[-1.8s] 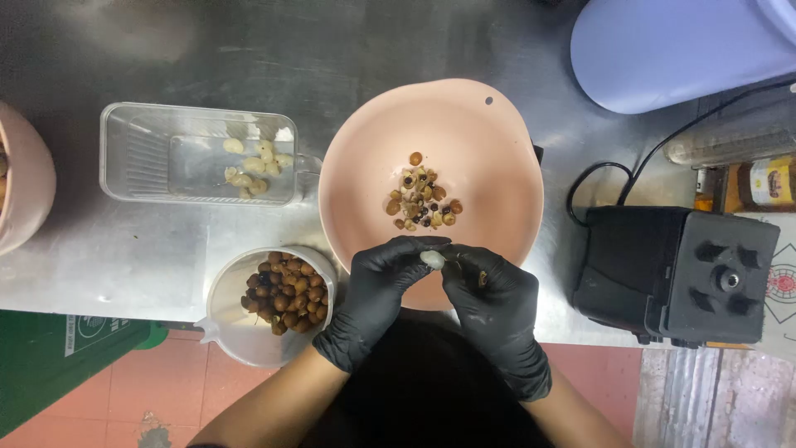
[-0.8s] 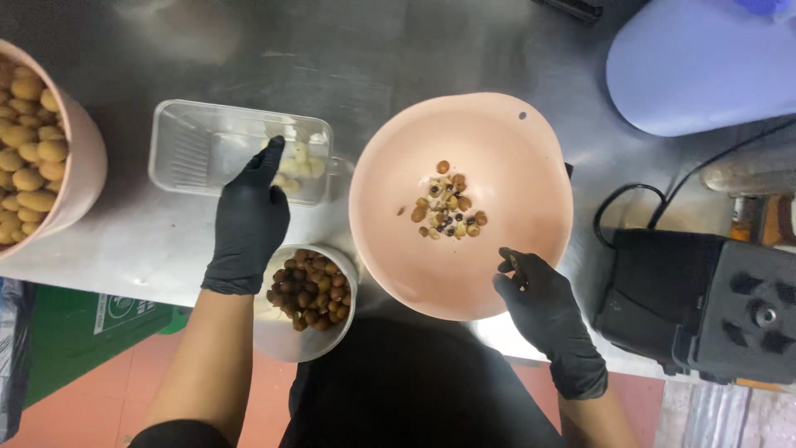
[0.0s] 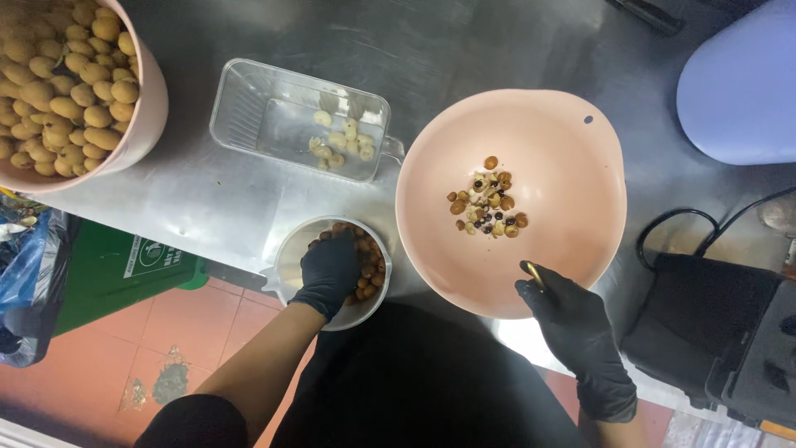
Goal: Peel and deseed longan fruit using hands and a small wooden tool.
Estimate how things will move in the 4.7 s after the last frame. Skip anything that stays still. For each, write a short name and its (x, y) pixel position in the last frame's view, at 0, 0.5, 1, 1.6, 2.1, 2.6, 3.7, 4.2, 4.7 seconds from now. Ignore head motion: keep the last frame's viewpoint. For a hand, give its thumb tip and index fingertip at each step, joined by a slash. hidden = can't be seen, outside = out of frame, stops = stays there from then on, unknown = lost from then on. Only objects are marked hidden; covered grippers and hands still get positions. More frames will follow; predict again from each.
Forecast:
small wooden pitting stick: (542, 284) (527, 288) (519, 324) (549, 330) (570, 339) (600, 342) (627, 339) (589, 321) (579, 318)
longan fruit: hidden (368, 250) (442, 267) (464, 278) (491, 301) (507, 306) (525, 294) stops
left hand: (351, 250)/(341, 233) (364, 256)/(365, 242) (434, 274)/(442, 256) (461, 291)/(466, 269) (489, 317)/(488, 290) (505, 321)/(515, 295) (512, 308)/(535, 271) (515, 302)/(533, 282) (514, 289)/(531, 279)
right hand: (521, 288)/(529, 268) (524, 291)/(511, 269) (490, 310)/(485, 281) (497, 314)/(503, 283) (517, 326)/(521, 296) (541, 334)/(541, 302) (555, 322)/(554, 288) (553, 313)/(547, 297) (549, 308)/(540, 294)

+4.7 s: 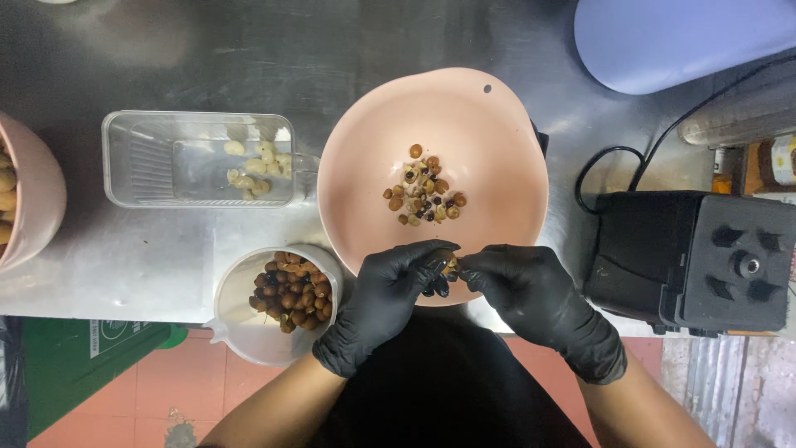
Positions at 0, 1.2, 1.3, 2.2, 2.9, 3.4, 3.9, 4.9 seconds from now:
small wooden pitting stick: (504, 277) (471, 268) (470, 269) (467, 269) (476, 280) (477, 273) (470, 273) (466, 287)
longan fruit: (448, 266) (434, 246) (433, 249) (430, 258) (432, 269) (435, 272) (437, 269) (425, 242)
left hand: (439, 267)/(454, 252) (434, 266)/(444, 227) (438, 266)/(443, 225) (429, 264)/(433, 241) (428, 279)/(432, 255) (435, 281)/(437, 258) (436, 284)/(437, 255) (428, 247)/(431, 226)
right hand: (474, 276)/(464, 264) (459, 261)/(451, 236) (453, 267)/(449, 240) (448, 269)/(440, 242) (444, 285)/(435, 256) (451, 267)/(446, 251) (453, 269)/(448, 258) (445, 258)/(435, 254)

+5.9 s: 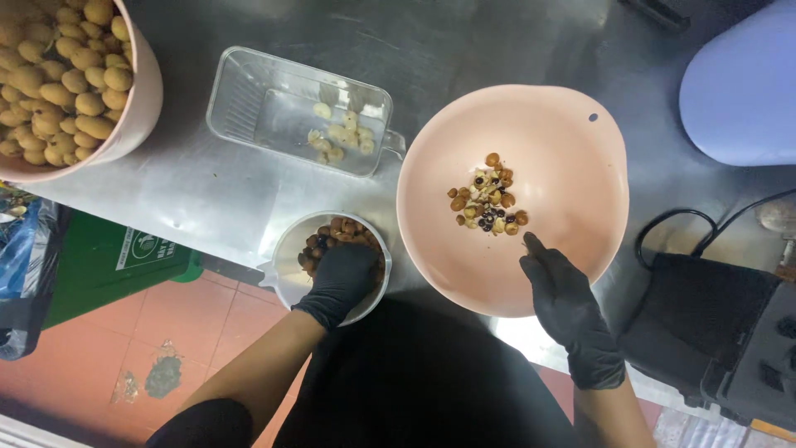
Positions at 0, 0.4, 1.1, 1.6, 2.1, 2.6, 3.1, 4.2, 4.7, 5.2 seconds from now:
small wooden pitting stick: (538, 299) (538, 293) (590, 331) (591, 330) (603, 328) (620, 330) (597, 317) (546, 272) (564, 271) (538, 275)
longan fruit: hidden (430, 268) (505, 273) (507, 285) (515, 287) (519, 289) (532, 288) (512, 252) (513, 263) (519, 263)
left hand: (371, 270)/(367, 269) (420, 269)/(433, 251) (499, 284)/(509, 258) (501, 296)/(511, 274) (514, 294)/(531, 281) (508, 281)/(526, 259) (525, 300)/(546, 270) (508, 265)/(518, 246) (515, 270)/(530, 243) (519, 268)/(533, 242)
right hand: (526, 264)/(528, 237) (508, 292)/(501, 261) (534, 307)/(545, 288) (532, 319)/(534, 298) (543, 317)/(541, 288) (554, 314)/(561, 287) (550, 306)/(543, 284) (528, 271)/(523, 257) (547, 266)/(546, 256) (522, 277)/(525, 264)

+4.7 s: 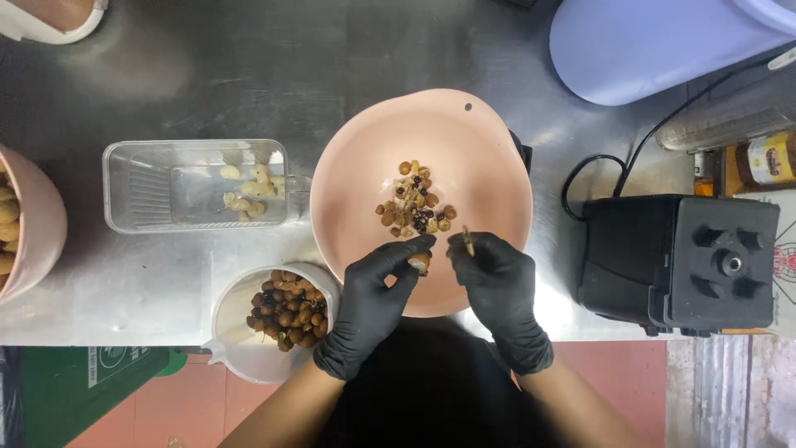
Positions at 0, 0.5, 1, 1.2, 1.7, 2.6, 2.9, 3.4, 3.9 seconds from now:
small wooden pitting stick: (471, 253) (445, 264) (452, 261) (449, 268) (470, 291) (455, 305) (465, 251) (460, 248) (449, 268)
left hand: (423, 267)/(428, 238) (423, 265)/(425, 237) (419, 263)/(419, 236) (420, 266)/(422, 242) (421, 275)/(432, 258) (402, 264)/(429, 242) (284, 208)/(278, 171) (277, 304)/(280, 301) (290, 298)/(300, 267)
right hand: (455, 253)/(453, 243) (432, 271)/(432, 258) (434, 270)/(429, 258) (437, 270)/(434, 264) (447, 267)/(439, 263) (441, 265)/(425, 257) (433, 260)/(443, 230) (455, 253)/(448, 243) (450, 280)/(430, 256)

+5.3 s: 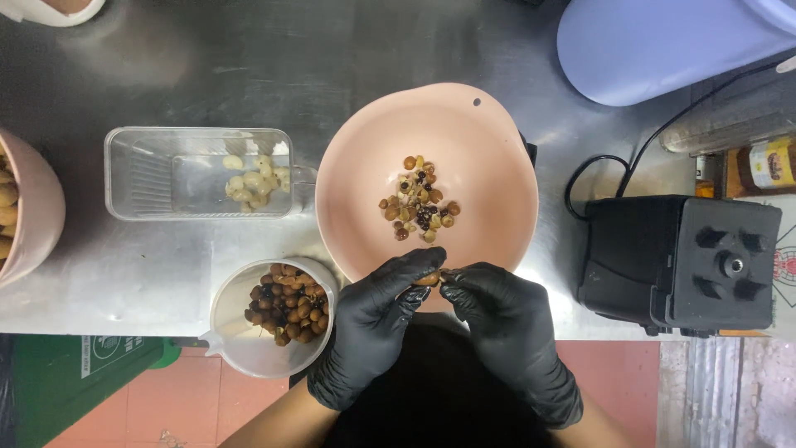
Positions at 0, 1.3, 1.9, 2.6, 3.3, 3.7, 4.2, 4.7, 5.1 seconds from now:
small wooden pitting stick: (495, 291) (504, 282) (508, 294) (495, 268) (476, 265) (487, 252) (460, 278) (464, 297) (478, 279)
longan fruit: (428, 277) (453, 273) (441, 267) (420, 243) (439, 251) (430, 256) (438, 260) (418, 249) (424, 255)
left hand: (424, 289)/(433, 259) (440, 289)/(456, 255) (442, 284)/(451, 240) (413, 248)/(426, 217) (435, 261)/(445, 228) (433, 261)/(436, 233) (430, 266)/(441, 236) (410, 251)/(422, 237) (419, 262)/(432, 251)
right hand: (449, 296)/(448, 281) (476, 287)/(469, 278) (464, 288)/(456, 263) (467, 273)/(461, 260) (462, 263)/(458, 253) (465, 252)/(461, 243) (441, 267)/(446, 246) (441, 273)/(449, 253) (446, 274)/(441, 250)

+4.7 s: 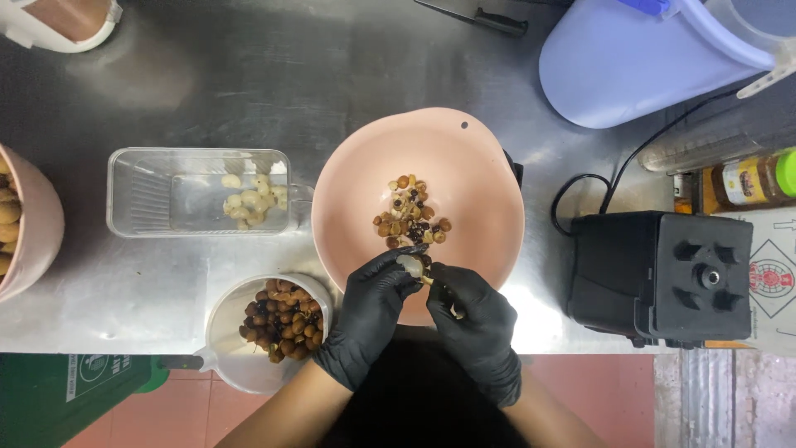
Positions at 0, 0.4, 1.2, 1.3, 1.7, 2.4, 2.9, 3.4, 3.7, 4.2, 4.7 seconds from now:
small wooden pitting stick: (455, 311) (469, 293) (471, 303) (470, 275) (473, 267) (455, 284) (468, 310) (471, 318) (472, 321) (511, 316) (503, 316)
longan fruit: (410, 265) (417, 271) (368, 267) (311, 240) (185, 225) stops
longan fruit: hidden hidden hidden hidden hidden (309, 294) (409, 280) (420, 283) (424, 286) (432, 296) (442, 293)
left hand: (403, 267)/(415, 253) (412, 277)/(424, 266) (367, 273)/(373, 250) (307, 250)/(303, 220) (251, 300)/(257, 277) (307, 305)/(304, 291) (389, 292)/(409, 267) (412, 290)/(431, 276) (421, 299)/(434, 278) (429, 299)/(438, 275) (442, 305)/(445, 279)
right hand: (434, 288)/(441, 268) (438, 289)/(433, 266) (437, 277)/(433, 269) (436, 277)/(445, 258) (467, 270)/(454, 251) (447, 293)/(431, 274) (442, 310)/(441, 281) (449, 310)/(444, 286) (453, 313)/(449, 292) (465, 318)/(448, 286) (465, 312)/(461, 289)

